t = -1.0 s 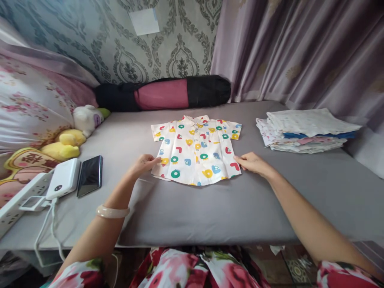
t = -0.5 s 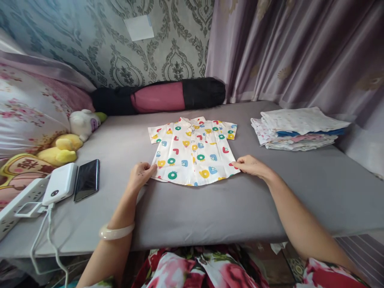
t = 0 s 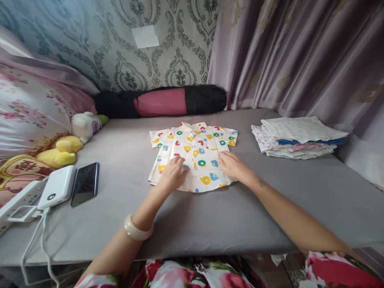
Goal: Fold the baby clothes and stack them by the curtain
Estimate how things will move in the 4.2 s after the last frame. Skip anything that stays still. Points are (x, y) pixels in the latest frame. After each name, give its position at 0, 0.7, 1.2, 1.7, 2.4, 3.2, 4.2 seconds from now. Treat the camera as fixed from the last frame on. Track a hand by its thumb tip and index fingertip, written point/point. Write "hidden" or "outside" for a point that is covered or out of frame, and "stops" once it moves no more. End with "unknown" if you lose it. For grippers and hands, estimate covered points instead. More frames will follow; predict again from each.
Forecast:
left hand: (187, 170)/(186, 163) (213, 180)/(206, 166) (211, 178)/(205, 165) (181, 165)/(177, 157) (186, 166)/(180, 156) (197, 170)/(190, 159) (204, 175)/(196, 160)
right hand: (219, 161)/(217, 159) (202, 137)/(204, 132) (202, 132)/(206, 128) (179, 156)/(178, 151) (167, 134)/(167, 130) (188, 149)/(190, 140) (195, 137)/(196, 132)

